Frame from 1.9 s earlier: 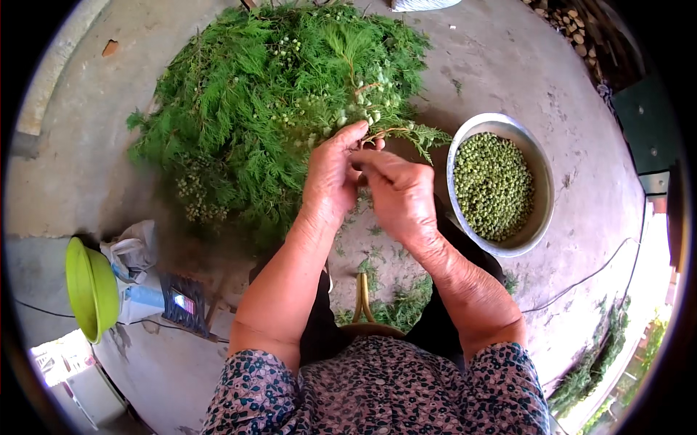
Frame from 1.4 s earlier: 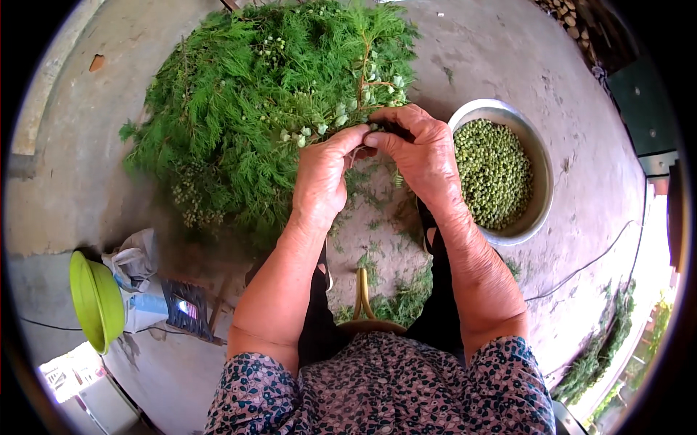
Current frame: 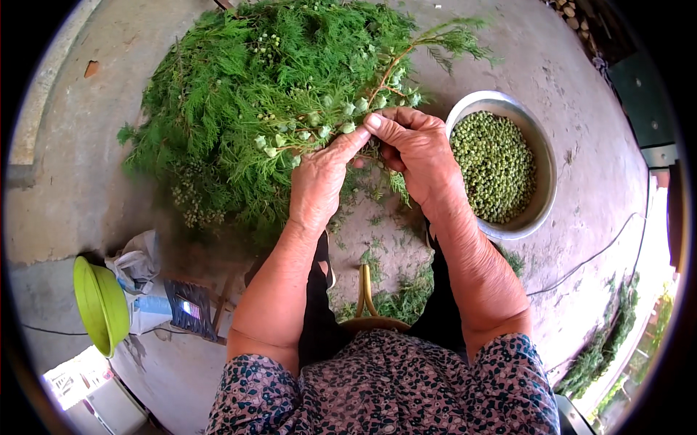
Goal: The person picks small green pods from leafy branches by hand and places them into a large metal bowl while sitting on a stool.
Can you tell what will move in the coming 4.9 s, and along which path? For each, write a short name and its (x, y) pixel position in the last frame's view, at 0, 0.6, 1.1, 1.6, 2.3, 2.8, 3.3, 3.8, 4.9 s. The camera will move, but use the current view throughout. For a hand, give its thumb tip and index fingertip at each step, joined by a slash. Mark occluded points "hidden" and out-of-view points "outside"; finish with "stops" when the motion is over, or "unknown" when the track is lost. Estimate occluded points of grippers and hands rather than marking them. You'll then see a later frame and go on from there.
leafy cypress branch with green pods: (362, 109) (355, 106) (345, 106) (344, 103) (366, 113) (355, 111) (350, 111) (342, 104) (320, 102)
left hand: (358, 142)/(363, 117) (347, 123)/(355, 126) (350, 119)/(342, 114) (342, 111)/(341, 118) (368, 128)/(357, 123) (346, 119)/(347, 138) (341, 119)/(346, 135) (334, 117)/(342, 129) (309, 107)/(319, 125)
right hand: (371, 118)/(369, 123) (389, 112)/(384, 113) (369, 123)/(367, 130) (398, 104)/(385, 100) (381, 108)/(378, 113) (404, 97)/(398, 109) (375, 119)/(371, 111) (407, 98)/(403, 99) (432, 100)/(428, 102)

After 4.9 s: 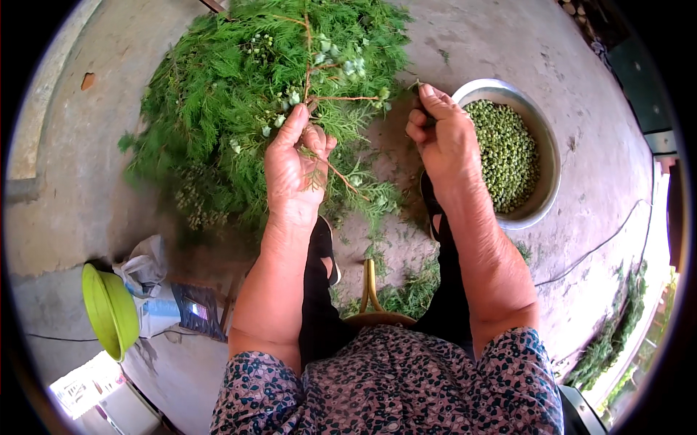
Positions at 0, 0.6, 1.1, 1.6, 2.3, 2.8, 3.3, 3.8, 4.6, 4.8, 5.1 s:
leafy cypress branch with green pods: (308, 100) (305, 99) (333, 103) (330, 105) (326, 100) (311, 98) (315, 97) (306, 99) (276, 178) (267, 214) (276, 263)
handful of small green pods: hidden (415, 114) hidden hidden hidden (416, 102) hidden hidden (441, 185) (423, 219) (379, 294)
left hand: (298, 105)/(308, 122) (289, 105)/(306, 108) (338, 112)/(328, 108) (353, 119)/(348, 114) (335, 113)/(340, 103) (305, 106)/(318, 108) (313, 105)/(314, 115) (303, 104)/(312, 109) (280, 192)/(288, 188) (275, 224)/(282, 221) (284, 267)/(291, 256)
right hand: (423, 90)/(419, 93) (413, 81)/(400, 82) (369, 103)/(366, 108) (354, 110)/(351, 100) (353, 121)/(357, 76) (416, 67)/(407, 78) (388, 100)/(388, 99) (381, 109)/(375, 102) (445, 161)/(442, 163) (401, 234)/(397, 234) (388, 278)/(365, 265)

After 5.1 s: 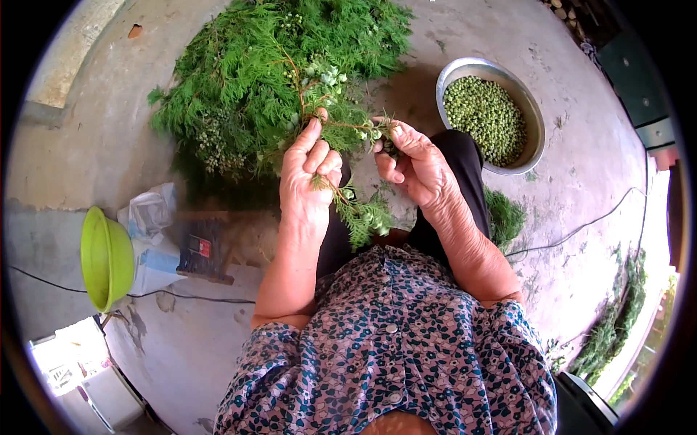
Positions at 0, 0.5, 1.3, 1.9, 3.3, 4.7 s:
leafy cypress branch with green pods: (309, 113) (326, 123) (321, 127) (311, 121) (346, 120) (330, 117)
handful of small green pods: (390, 148) hidden hidden (420, 139) hidden hidden
left hand: (314, 120)/(320, 115) (330, 132)/(336, 128) (330, 132)/(336, 128) (307, 127)/(313, 128) (358, 144)/(351, 119) (332, 141)/(333, 126)
right hand: (397, 126)/(378, 123) (402, 137)/(397, 136) (381, 153)/(378, 145) (432, 126)/(421, 124) (389, 149)/(386, 152) (418, 134)/(420, 129)

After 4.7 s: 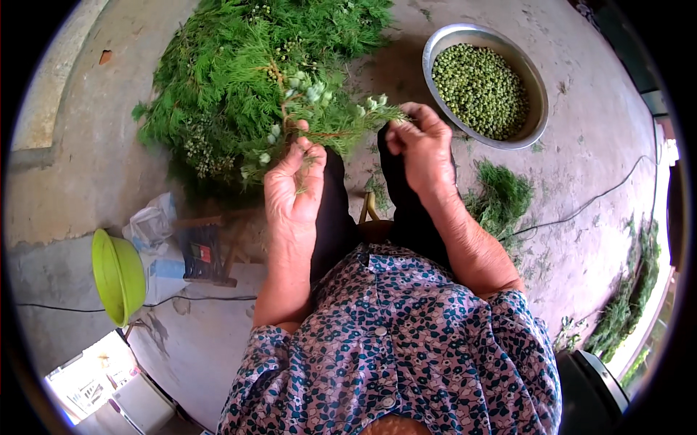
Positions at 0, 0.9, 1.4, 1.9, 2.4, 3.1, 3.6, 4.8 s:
leafy cypress branch with green pods: (290, 117) (288, 125) (270, 123) (268, 120) (282, 119) (267, 121) (271, 119) (315, 139)
left hand: (293, 144)/(296, 125) (288, 153)/(291, 128) (273, 152)/(270, 129) (273, 160)/(268, 132) (292, 162)/(284, 131) (279, 162)/(271, 133) (284, 161)/(276, 131) (312, 150)/(315, 138)
right hand: (393, 120)/(394, 114) (371, 161)/(360, 146) (407, 114)/(403, 112) (400, 112)/(389, 118) (389, 111)/(390, 117) (374, 139)/(367, 114) (371, 140)/(372, 130) (469, 87)/(461, 77)

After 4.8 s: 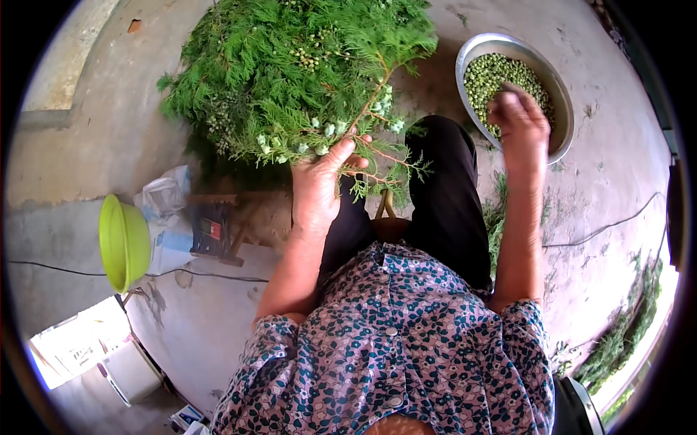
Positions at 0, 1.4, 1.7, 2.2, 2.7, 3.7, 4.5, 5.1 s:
left hand: (347, 137)/(350, 125) (367, 140)/(358, 128) (364, 142)/(353, 127) (382, 155)/(375, 134) (376, 148)/(376, 145) (374, 158)/(376, 151) (376, 161)/(375, 156) (379, 161)/(377, 156)
right hand: (507, 99)/(501, 88) (386, 142)/(383, 140) (403, 125)/(393, 126) (401, 125)/(391, 122) (413, 114)/(401, 112) (392, 135)/(383, 121) (400, 121)/(398, 121) (377, 151)/(376, 150)

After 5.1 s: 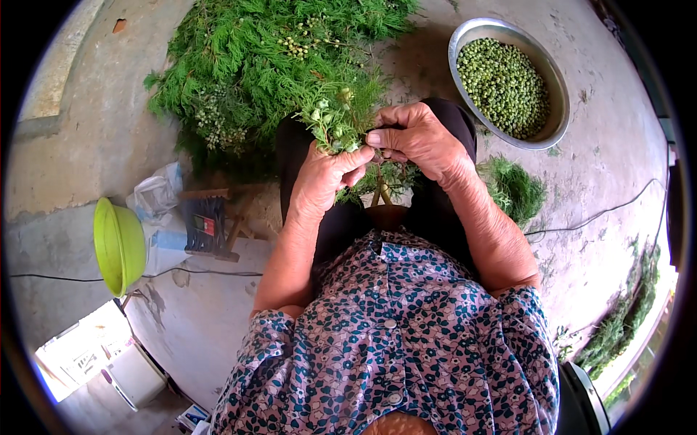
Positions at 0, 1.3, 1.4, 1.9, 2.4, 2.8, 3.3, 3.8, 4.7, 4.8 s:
leafy cypress branch with green pods: (342, 122) (342, 116) (345, 116) (333, 114) (325, 107) (329, 109) (325, 110) (331, 117) (341, 111) (347, 111)
handful of small green pods: hidden hidden hidden (393, 116) (390, 117) (382, 121) (383, 125) (381, 128) (434, 116) (469, 105)
left hand: (371, 148)/(368, 143) (369, 122)/(362, 121) (372, 125)/(366, 122) (351, 125)/(351, 125) (356, 122)/(343, 109) (369, 132)/(350, 108) (362, 131)/(353, 114) (361, 131)/(351, 116) (358, 130)/(357, 121) (356, 131)/(360, 126)
right hand: (368, 138)/(367, 136) (383, 108)/(376, 104) (379, 109)/(373, 105) (404, 98)/(389, 97) (403, 100)/(386, 99) (394, 109)/(385, 105) (394, 109)/(380, 106) (396, 107)/(377, 109) (440, 103)/(434, 95) (479, 91)/(470, 84)

